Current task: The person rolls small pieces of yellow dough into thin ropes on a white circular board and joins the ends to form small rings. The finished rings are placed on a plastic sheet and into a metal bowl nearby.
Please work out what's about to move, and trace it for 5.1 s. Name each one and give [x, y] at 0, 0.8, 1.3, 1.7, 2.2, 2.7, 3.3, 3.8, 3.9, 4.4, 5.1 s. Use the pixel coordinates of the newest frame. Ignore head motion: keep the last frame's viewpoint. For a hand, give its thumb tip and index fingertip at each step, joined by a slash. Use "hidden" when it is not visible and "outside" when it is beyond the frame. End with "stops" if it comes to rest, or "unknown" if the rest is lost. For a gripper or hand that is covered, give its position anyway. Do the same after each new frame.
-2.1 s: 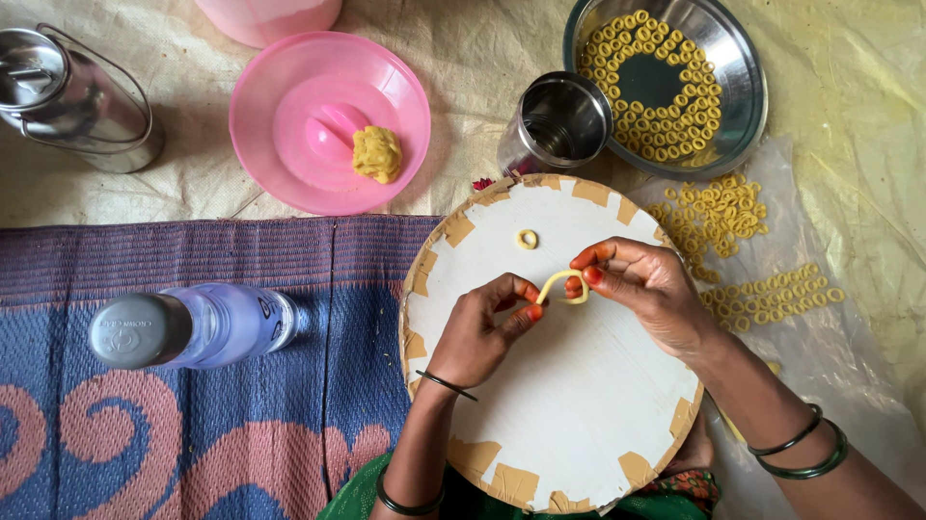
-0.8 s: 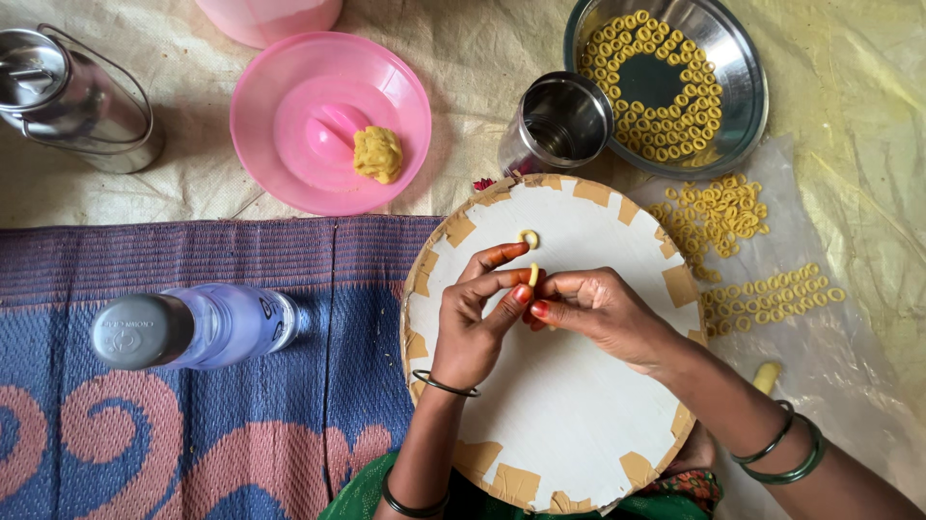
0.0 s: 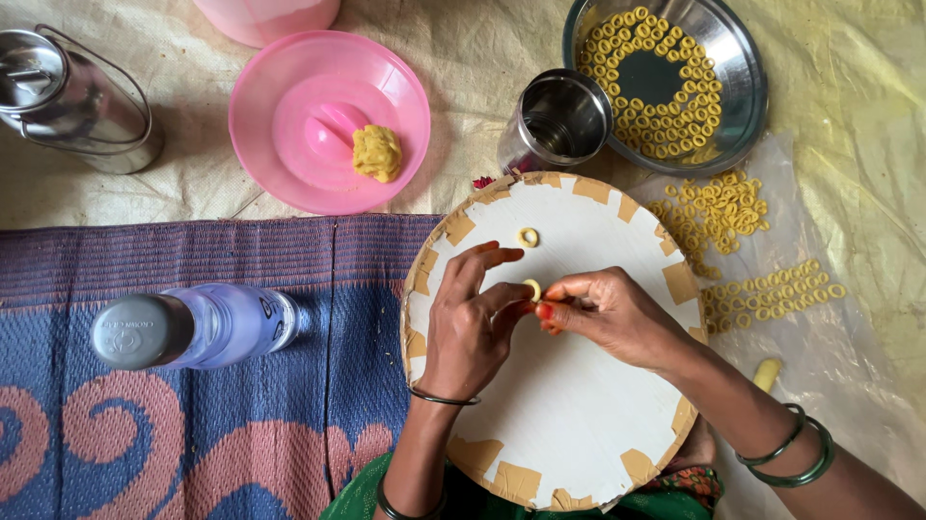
small yellow dough ring: [530, 290] [496, 262] [495, 263] [491, 256] [487, 268] [490, 260] [495, 277] [497, 283] [497, 284] [496, 275] [486, 263]
left hand: [527, 307]/[528, 293] [502, 281]/[505, 268] [483, 268]/[499, 255] [477, 268]/[495, 253] [502, 283]/[496, 273] [481, 272]/[495, 266] [480, 273]/[494, 277] [489, 274]/[502, 281] [493, 274]/[505, 278] [512, 296]/[505, 280] [468, 267]/[486, 258]
right hand: [547, 315]/[540, 315] [514, 341]/[510, 330] stops

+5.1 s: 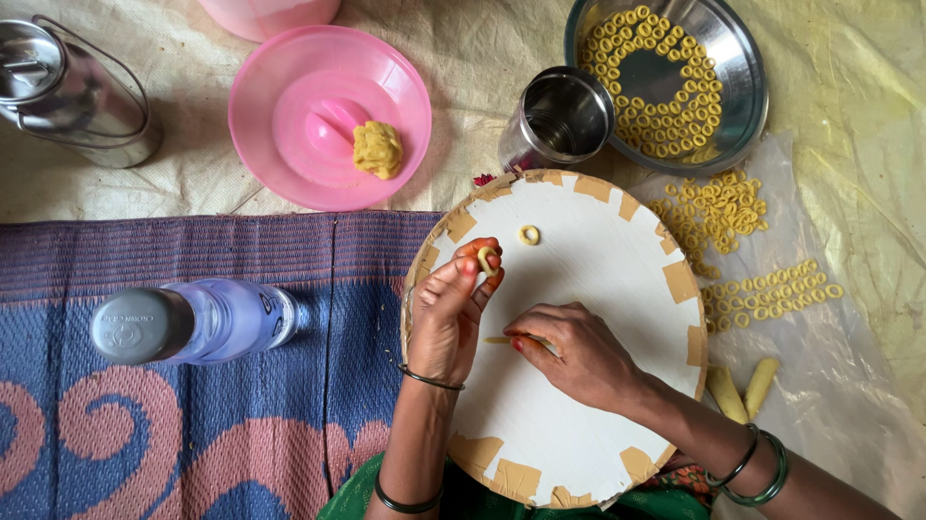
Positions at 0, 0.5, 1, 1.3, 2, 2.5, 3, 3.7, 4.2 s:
yellow dough rope piece: [509, 339] [509, 339] [509, 339] [509, 339] [509, 339] [509, 339] [509, 339] [509, 339] [538, 332]
small yellow dough ring: [488, 261] [491, 261] [488, 264] [488, 263] [488, 268] [542, 284] [565, 246] [554, 212] [554, 212]
left hand: [470, 266]/[488, 257] [503, 288]/[498, 266] [505, 286]/[498, 266] [484, 273]/[495, 270] [458, 264]/[489, 258] [534, 298]/[540, 293] [500, 275]/[508, 267] [475, 267]/[483, 255] [499, 279]/[513, 274]
right hand: [517, 342]/[512, 334] [518, 344]/[511, 336] [516, 343]/[511, 335] [516, 344]/[512, 335] [523, 332]/[516, 320] [552, 300]/[528, 269] [567, 253]/[560, 237] [551, 287]/[551, 280] [554, 339]/[549, 325]

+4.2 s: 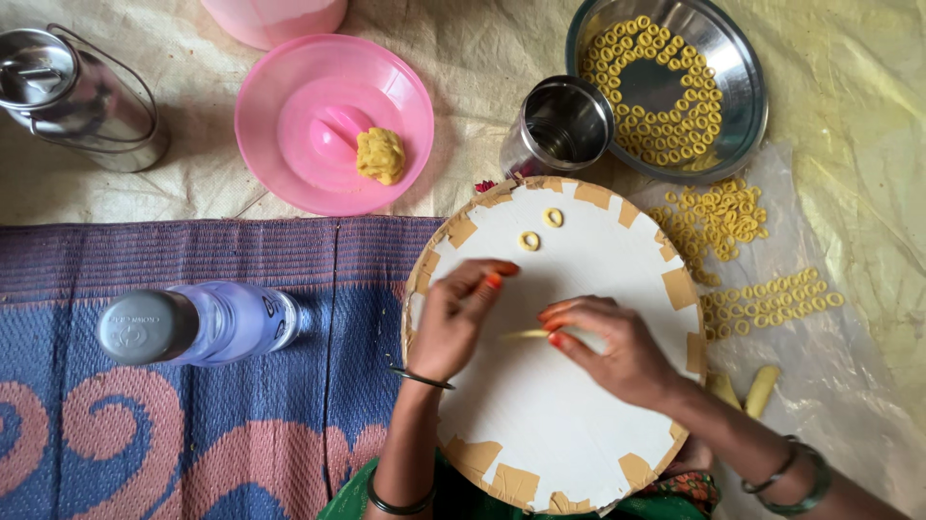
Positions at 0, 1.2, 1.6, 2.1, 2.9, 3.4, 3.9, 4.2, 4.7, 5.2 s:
yellow dough rope piece: [535, 334] [529, 278] [534, 285] [537, 303] hidden hidden hidden hidden hidden hidden
small yellow dough ring: hidden hidden hidden [524, 280] [481, 248] [471, 263] [476, 249] stops
left hand: [497, 281]/[510, 277] [505, 276]/[527, 268] [527, 288]/[538, 269] [524, 305]/[526, 282] [474, 269]/[488, 258] [491, 284]/[483, 277] [480, 274]/[483, 254] [484, 276]/[485, 255] [469, 269]/[478, 245] [474, 269]/[482, 257]
right hand: [552, 341]/[546, 327] [541, 294]/[526, 292] [544, 300]/[529, 305] [539, 312]/[529, 312] [517, 353]/[510, 338] [515, 356]/[508, 341] stops

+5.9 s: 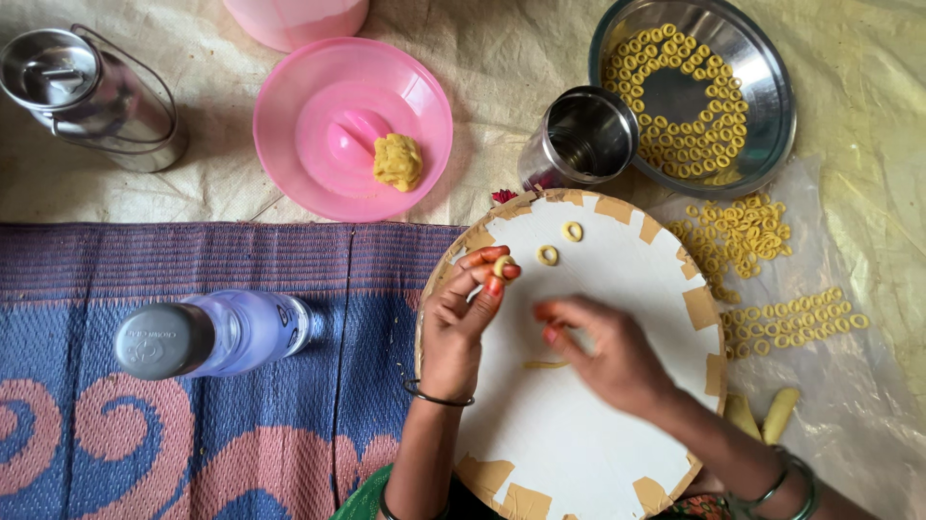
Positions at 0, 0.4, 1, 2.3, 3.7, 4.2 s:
yellow dough rope piece: [547, 364] [547, 364] [547, 364] [565, 358] hidden hidden
small yellow dough ring: [503, 267] [555, 290] [610, 216] [613, 223] stops
left hand: [499, 283]/[513, 276] [544, 306]/[548, 293] [511, 284]/[516, 270] [486, 281]/[491, 267] stops
right hand: [547, 334]/[535, 311] [562, 306]/[544, 281] [611, 220]/[617, 204] [586, 360]/[587, 353] [553, 313]/[549, 253] [543, 278]/[539, 219]

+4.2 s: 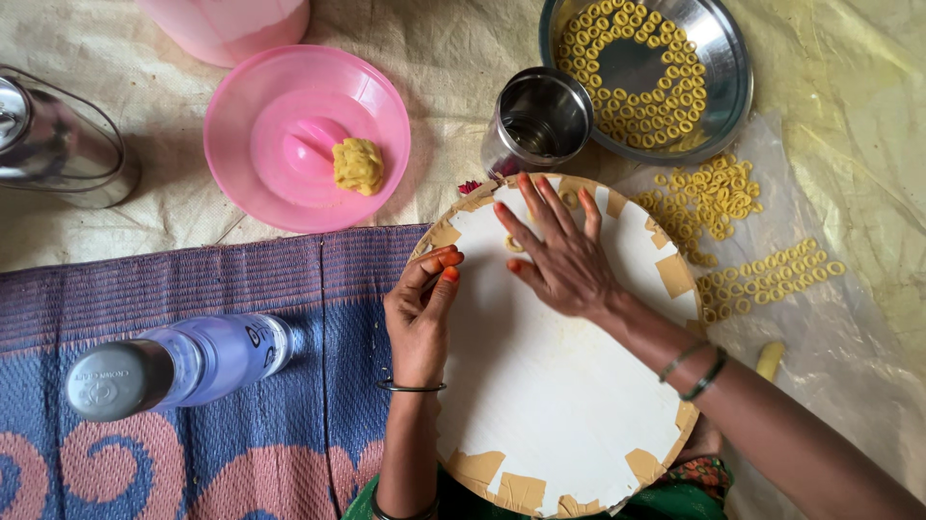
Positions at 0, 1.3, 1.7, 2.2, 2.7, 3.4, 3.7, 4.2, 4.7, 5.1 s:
yellow dough rope piece: hidden [570, 288] [562, 291] [562, 303] [550, 290] [539, 284] [540, 283] [533, 280] [512, 282] [512, 270]
left hand: [453, 272]/[456, 258] [454, 272]/[458, 259] [508, 292]/[514, 273] [548, 317]/[548, 309] [531, 297]/[548, 302] [533, 297]/[544, 281] [536, 299]/[544, 280] [528, 297]/[539, 286] [520, 300]/[521, 290] [501, 284]/[511, 269]
right hand: [508, 262]/[498, 204] [582, 284]/[576, 263] [574, 299]/[573, 287] [573, 307]/[565, 288] [574, 290]/[560, 274] [554, 304]/[555, 282] [554, 299]/[555, 284] [556, 301]/[555, 286] [556, 304]/[553, 291] [555, 304]/[548, 290]

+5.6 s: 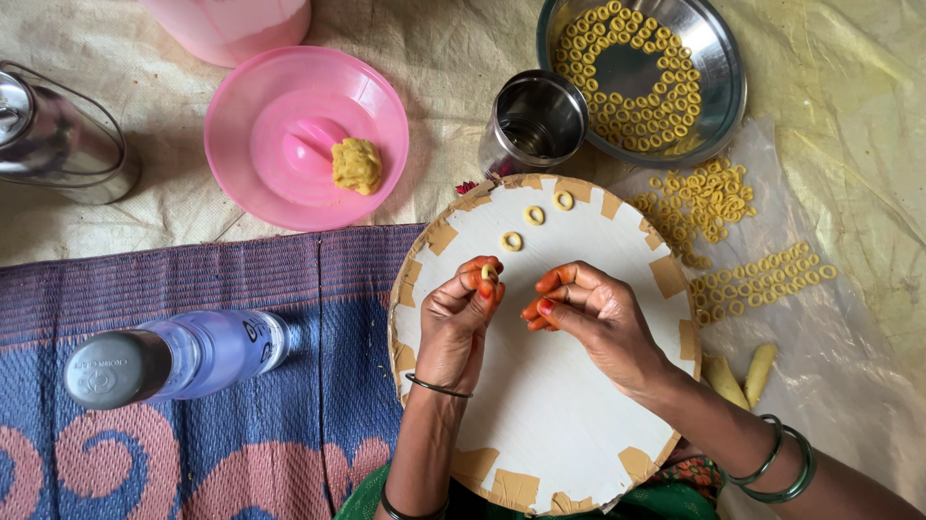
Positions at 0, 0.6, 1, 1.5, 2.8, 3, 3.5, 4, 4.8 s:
yellow dough rope piece: [489, 273] [495, 277] [495, 277] [489, 271] [518, 283] [519, 284] [519, 285] [521, 288] [594, 270]
left hand: [494, 286]/[497, 278] [483, 278]/[497, 271] [481, 276]/[495, 268] [490, 286]/[491, 276] [502, 293]/[510, 281] [510, 295]/[514, 284] [505, 292]/[512, 276] [513, 297]/[519, 288] [518, 301]/[517, 285]
right hand: [547, 305]/[540, 293] [546, 303]/[539, 291] [547, 302]/[538, 292] [545, 303]/[539, 295] [525, 291]/[520, 268] [526, 294]/[523, 272] [532, 290]/[527, 271] [530, 293]/[525, 275] [604, 272]/[602, 252]

